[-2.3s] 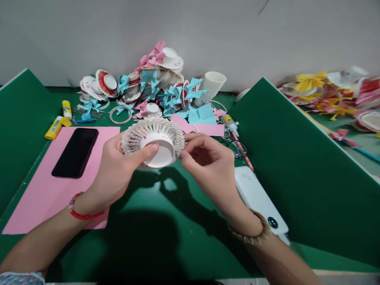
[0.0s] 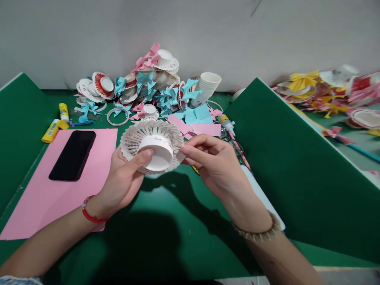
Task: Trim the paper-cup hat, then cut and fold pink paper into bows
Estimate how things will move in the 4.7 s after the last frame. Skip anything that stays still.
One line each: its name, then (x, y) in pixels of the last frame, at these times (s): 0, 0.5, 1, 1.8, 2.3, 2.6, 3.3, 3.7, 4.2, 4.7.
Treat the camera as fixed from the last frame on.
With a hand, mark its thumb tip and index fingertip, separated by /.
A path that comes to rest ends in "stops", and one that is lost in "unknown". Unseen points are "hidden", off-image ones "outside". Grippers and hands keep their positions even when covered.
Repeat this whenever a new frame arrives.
white paper-cup hat: (153, 147) (155, 161) (157, 166) (157, 169) (159, 177) (161, 177) (155, 160) (153, 160) stops
left hand: (158, 148)/(150, 128) (158, 155)/(161, 135) (160, 158)/(166, 162) (157, 153)/(161, 150) (158, 160)/(161, 166) (159, 159)/(164, 163) (143, 143)/(144, 141) (153, 172)/(150, 164) (159, 170)/(152, 145) (141, 166)/(142, 150)
right hand: (177, 148)/(184, 151) (177, 156)/(178, 159) (172, 160)/(172, 163) (172, 155)/(172, 155) (168, 161)/(166, 165) (166, 160)/(165, 161) (169, 150)/(168, 148) (173, 163)/(169, 158) (162, 167)/(159, 149) (162, 165)/(162, 148)

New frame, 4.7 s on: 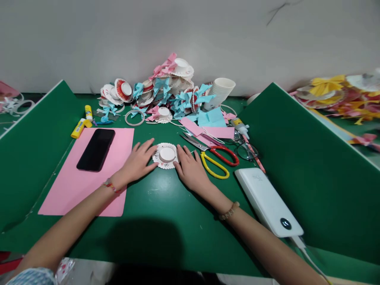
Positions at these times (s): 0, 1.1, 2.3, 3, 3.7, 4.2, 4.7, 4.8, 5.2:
white paper-cup hat: (167, 154) (167, 154) (167, 154) (181, 153) (156, 129) stops
large pink paper sheet: (90, 173) (96, 171) (150, 193) (155, 194) (182, 188) (259, 181) (261, 176) (261, 179) (199, 172)
black smartphone: (96, 149) (97, 143) (94, 150) (89, 150) stops
left hand: (156, 162)/(157, 147) (106, 140)/(92, 125) (107, 145)/(93, 132) (182, 156)/(185, 140) (179, 150)/(197, 141) (161, 183)/(159, 160) (167, 153)/(162, 138) (168, 152)/(164, 139) (177, 132)/(172, 128)
right hand: (176, 162)/(176, 147) (116, 188)/(122, 194) (201, 200)/(200, 210) (209, 197)/(205, 211) (230, 130)/(227, 131) (328, 106)/(318, 107) unknown

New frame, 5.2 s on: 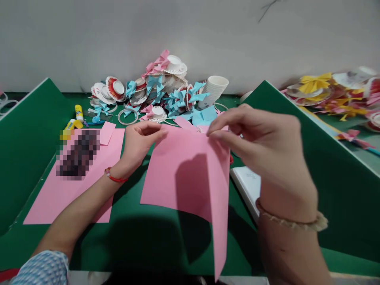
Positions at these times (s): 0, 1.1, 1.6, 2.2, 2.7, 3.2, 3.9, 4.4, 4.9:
large pink paper sheet: (193, 174) (176, 167) (176, 168) (179, 158) (180, 159) (186, 148) (175, 151) (184, 158) (188, 156)
left hand: (170, 133)/(164, 129) (174, 145)/(160, 158) (174, 146)/(158, 158) (173, 152)/(166, 154) (173, 149)/(163, 156) (157, 146)/(144, 151) (159, 129)/(155, 132) (171, 137)/(174, 136) (166, 137)/(174, 140)
right hand: (209, 130)/(211, 135) (187, 123)/(193, 125) (185, 123)/(197, 122) (196, 113)/(206, 112) (196, 113)/(210, 111) (207, 113)/(210, 98) (188, 133)/(188, 140) (181, 131)/(180, 135) (184, 127)/(186, 131)

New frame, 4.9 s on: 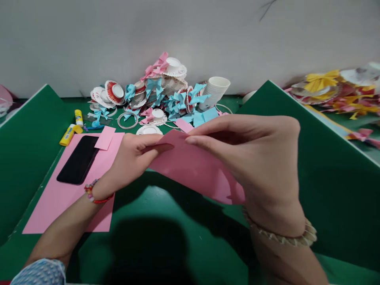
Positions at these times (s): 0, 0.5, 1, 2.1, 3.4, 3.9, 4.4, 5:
large pink paper sheet: (191, 166) (188, 162) (186, 160) (156, 139) (164, 194) (163, 194) (162, 191) (155, 169)
left hand: (167, 145)/(176, 148) (163, 150)/(181, 152) (167, 150)/(179, 153) (117, 97)/(109, 92) (163, 181)/(155, 159) (148, 206)/(143, 181) (135, 181)/(129, 166) (132, 146)/(131, 143)
right hand: (187, 136)/(189, 141) (182, 150)/(186, 154) (182, 143)/(187, 151) (201, 108)/(203, 122) (177, 156)/(178, 160) (176, 156)/(179, 160) (175, 154)/(179, 157) (188, 140)/(192, 148)

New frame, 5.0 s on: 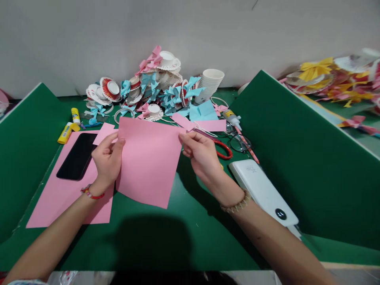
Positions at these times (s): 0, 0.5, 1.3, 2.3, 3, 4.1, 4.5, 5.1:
large pink paper sheet: (149, 161) (154, 175) (143, 169) (156, 181) (157, 182) (156, 180) (156, 180) (160, 183)
left hand: (126, 140)/(125, 137) (118, 156)/(118, 158) (127, 155)/(123, 152) (162, 171)/(162, 151) (144, 169)/(141, 151) (140, 182)/(142, 160) (139, 184)/(137, 148) (129, 214)/(140, 199)
right hand: (179, 132)/(185, 140) (187, 192)/(190, 197) (170, 197)/(176, 202) (170, 161)/(176, 162) stops

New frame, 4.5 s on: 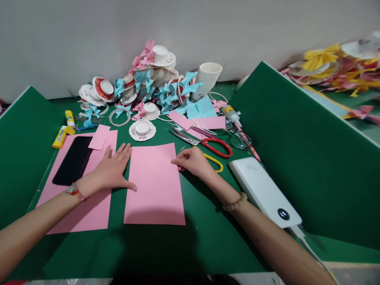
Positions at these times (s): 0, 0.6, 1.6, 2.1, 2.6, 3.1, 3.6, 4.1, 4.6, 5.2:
large pink paper sheet: (154, 183) (158, 187) (157, 185) (157, 185) (153, 183) (145, 170) (136, 185) (133, 185) (141, 178) (152, 171)
left hand: (137, 188)/(133, 150) (127, 220)/(137, 203) (133, 203)/(134, 158) (134, 196)/(134, 179) (122, 189)/(123, 181) (113, 155)/(115, 161) (148, 152)/(144, 161) (147, 152)/(150, 163) (152, 148)/(160, 149) (143, 148)/(142, 155)
right hand: (171, 162)/(176, 164) (171, 163)/(175, 165) (170, 163)/(176, 165) (171, 163)/(176, 165) (167, 163)/(175, 163) (169, 166)/(178, 169) (163, 146)/(162, 144) (168, 150)/(166, 157) (163, 145)/(160, 150) (176, 141)/(172, 146)

